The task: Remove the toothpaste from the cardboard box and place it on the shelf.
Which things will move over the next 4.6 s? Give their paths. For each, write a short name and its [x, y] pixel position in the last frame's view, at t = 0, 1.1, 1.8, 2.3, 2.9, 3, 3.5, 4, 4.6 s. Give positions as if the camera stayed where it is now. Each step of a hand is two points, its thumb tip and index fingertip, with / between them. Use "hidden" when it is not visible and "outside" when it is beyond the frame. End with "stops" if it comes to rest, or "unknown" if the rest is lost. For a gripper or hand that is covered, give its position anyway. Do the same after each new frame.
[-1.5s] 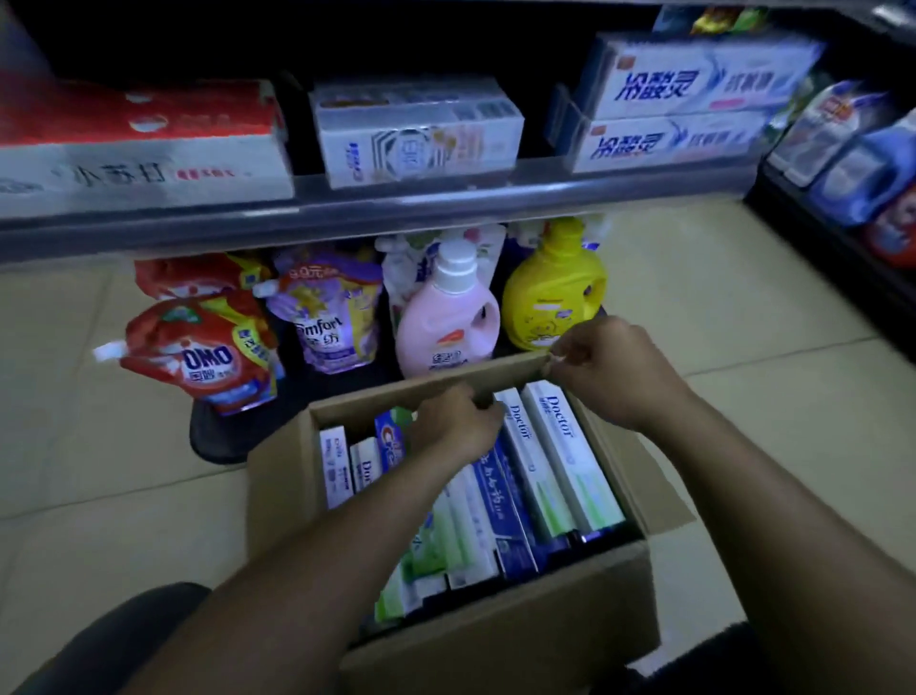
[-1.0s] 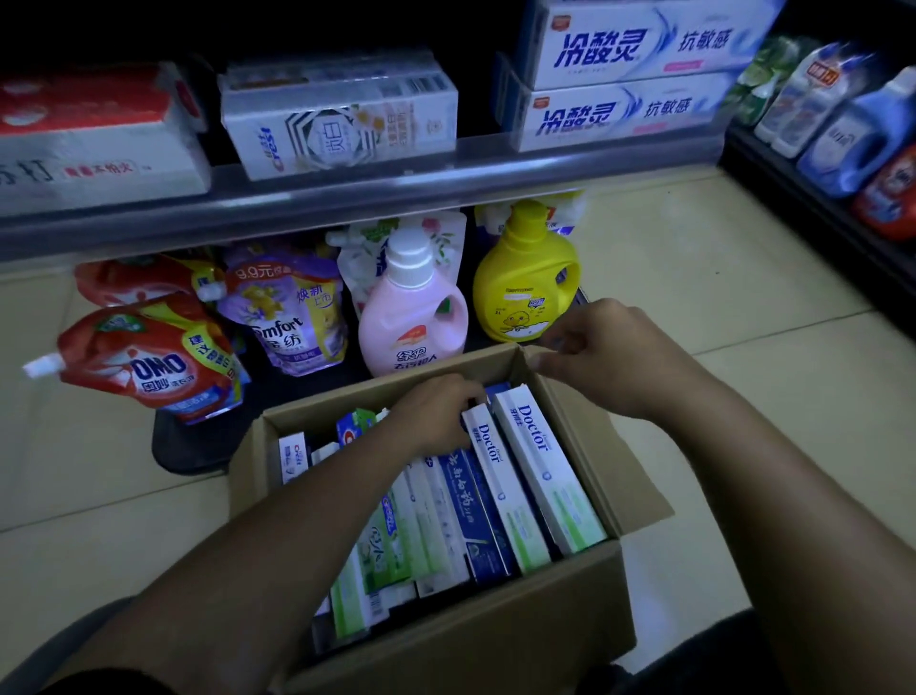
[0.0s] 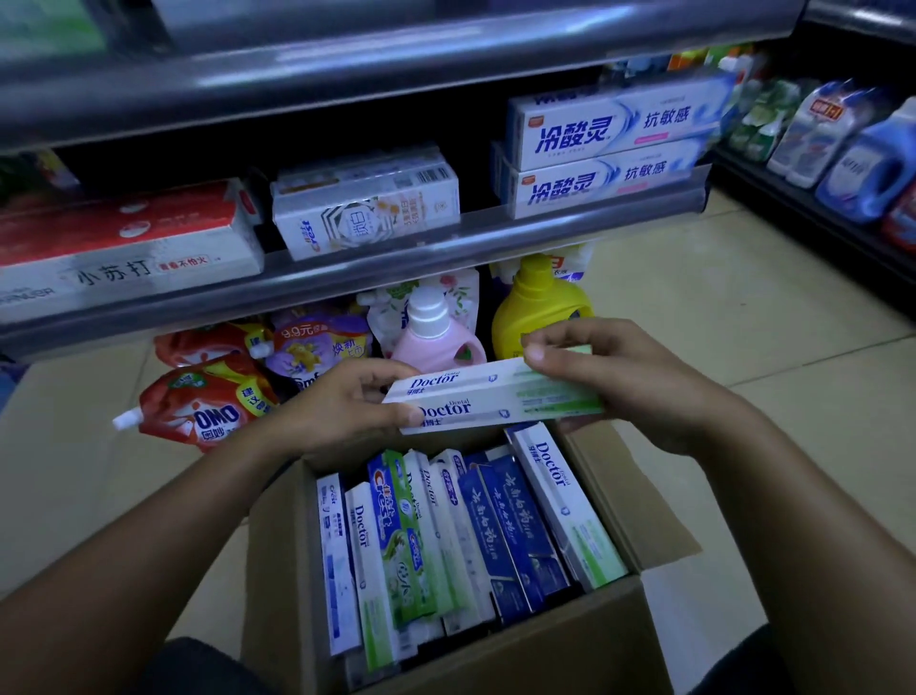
white and green Doctor toothpaste box: [494, 394] [557, 349] [356, 284] outside outside outside outside stops
white and green Doctor toothpaste box: [567, 504] [542, 510] [203, 456] outside outside outside outside outside outside
left hand: [416, 415]/[431, 393] [497, 492]/[501, 442] [146, 352]/[166, 321] outside outside outside outside outside outside
right hand: [518, 365]/[522, 364] [592, 343]/[599, 333] [419, 267]/[419, 255] outside outside outside outside outside outside

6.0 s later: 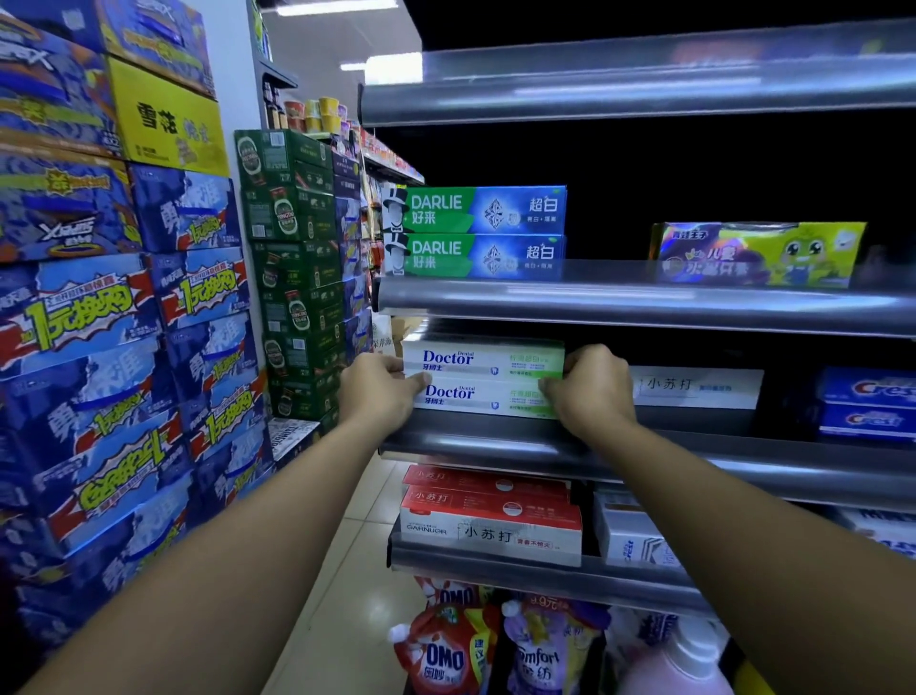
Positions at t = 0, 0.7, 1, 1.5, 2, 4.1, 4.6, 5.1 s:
green and blue Crest toothpaste box: hidden outside outside outside outside [911, 472] [842, 436] [865, 434]
left hand: [429, 372]/[399, 365] [599, 669]/[602, 651] outside outside outside [885, 503]/[907, 439] outside [870, 440]/[866, 429]
right hand: [549, 382]/[564, 388] [721, 613]/[732, 616] outside outside outside outside outside outside

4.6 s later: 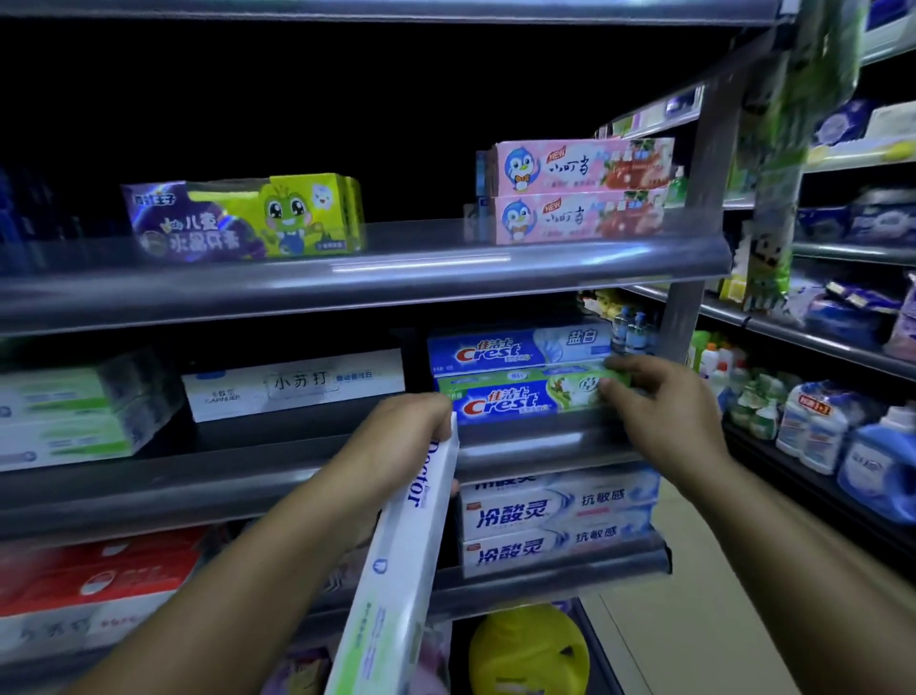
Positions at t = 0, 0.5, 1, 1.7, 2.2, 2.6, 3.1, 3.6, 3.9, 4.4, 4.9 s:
green and blue Crest toothpaste box: [530, 394] [547, 386] stops
white and green Doctor toothpaste box: [401, 559] [411, 556] [122, 547] outside outside outside stops
left hand: [450, 434]/[467, 424] [375, 427]/[387, 411] [74, 428]/[78, 456] outside outside outside outside outside outside outside outside
right hand: [599, 374]/[602, 361] [537, 441]/[545, 411] [205, 672]/[245, 534] [41, 433]/[63, 401] [64, 440]/[101, 417] [41, 517]/[82, 474] outside outside outside outside outside

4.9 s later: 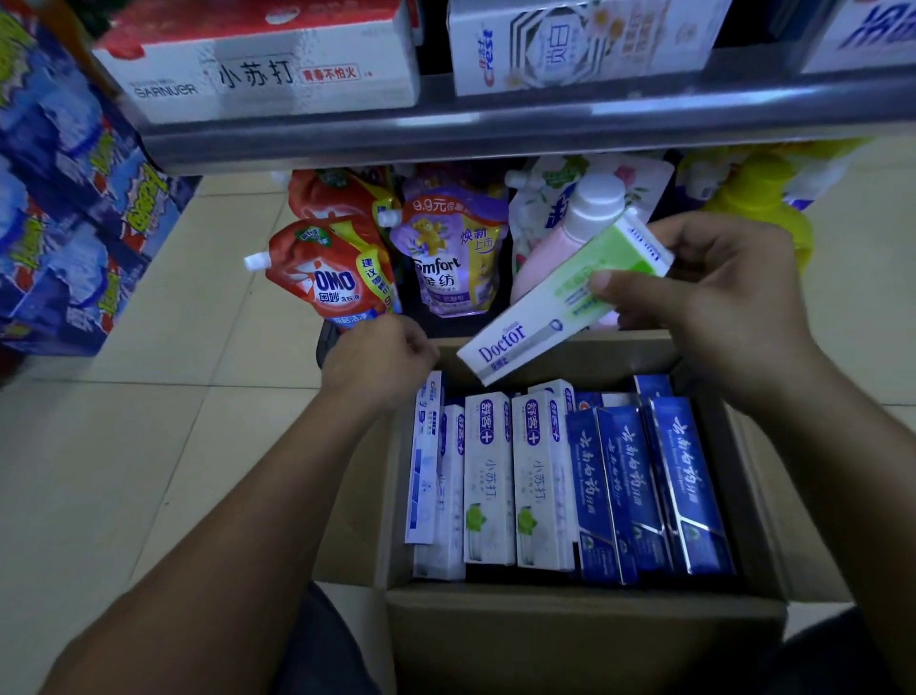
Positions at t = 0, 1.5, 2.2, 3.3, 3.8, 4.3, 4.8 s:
white and green Doctor toothpaste box: [565, 298] [454, 53] outside outside stops
blue and white Crest toothpaste box: [424, 456] [200, 279] outside hidden hidden hidden hidden
left hand: [429, 343]/[425, 349] [211, 196]/[189, 97] outside outside outside outside unknown
right hand: [590, 280]/[611, 265] outside unknown

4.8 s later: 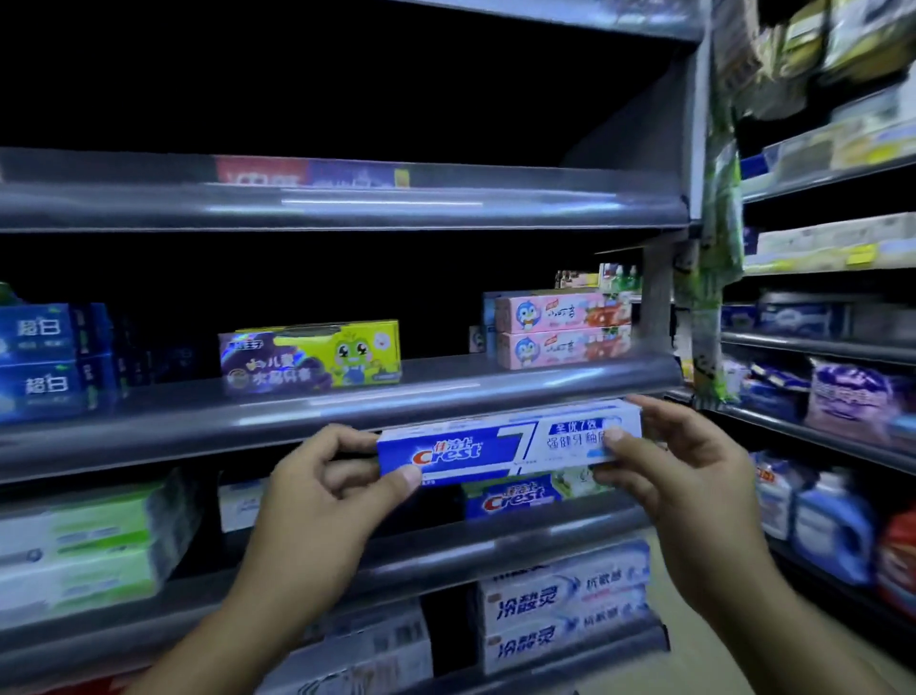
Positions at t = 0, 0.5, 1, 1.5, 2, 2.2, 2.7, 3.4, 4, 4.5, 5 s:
blue and white Crest toothpaste box: [510, 443] [531, 439] [530, 442] hidden hidden hidden hidden hidden hidden [541, 452] hidden
left hand: [413, 478]/[390, 461] [484, 460]/[463, 440] [477, 473]/[449, 455] outside outside outside outside outside outside unknown
right hand: [616, 438]/[624, 403] [614, 442]/[631, 417] [599, 460]/[612, 434] outside outside outside outside outside outside unknown

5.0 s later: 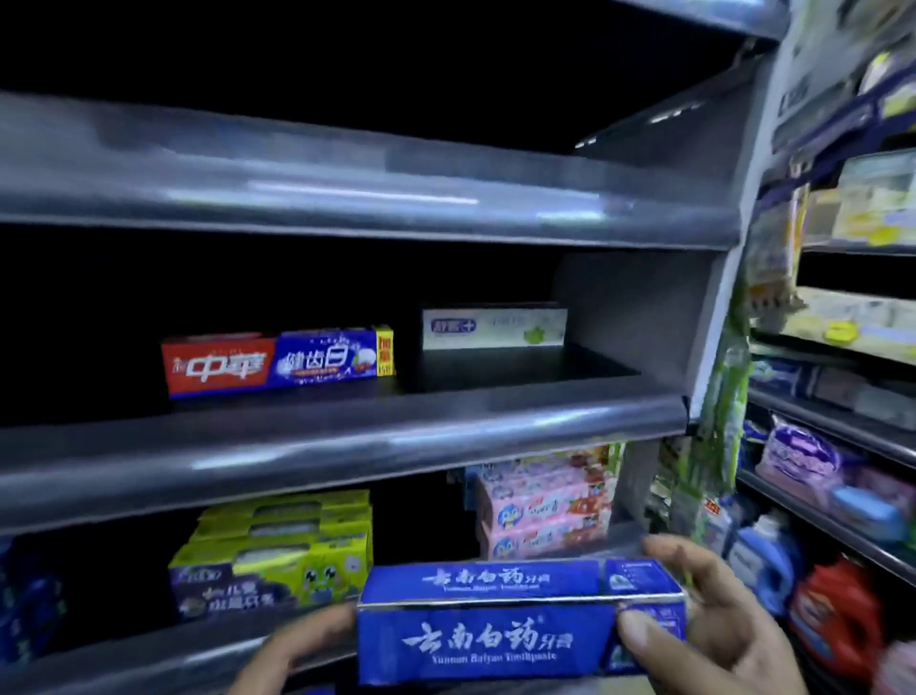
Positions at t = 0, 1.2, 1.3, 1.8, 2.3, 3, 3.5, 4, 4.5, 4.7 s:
blue Yunnan Baiyao toothpaste box: hidden [612, 90] [598, 105] [558, 166] [547, 183] stops
blue Yunnan Baiyao toothpaste box: hidden outside [662, 20] [618, 91] outside outside [606, 53] [562, 114] [584, 56] hidden

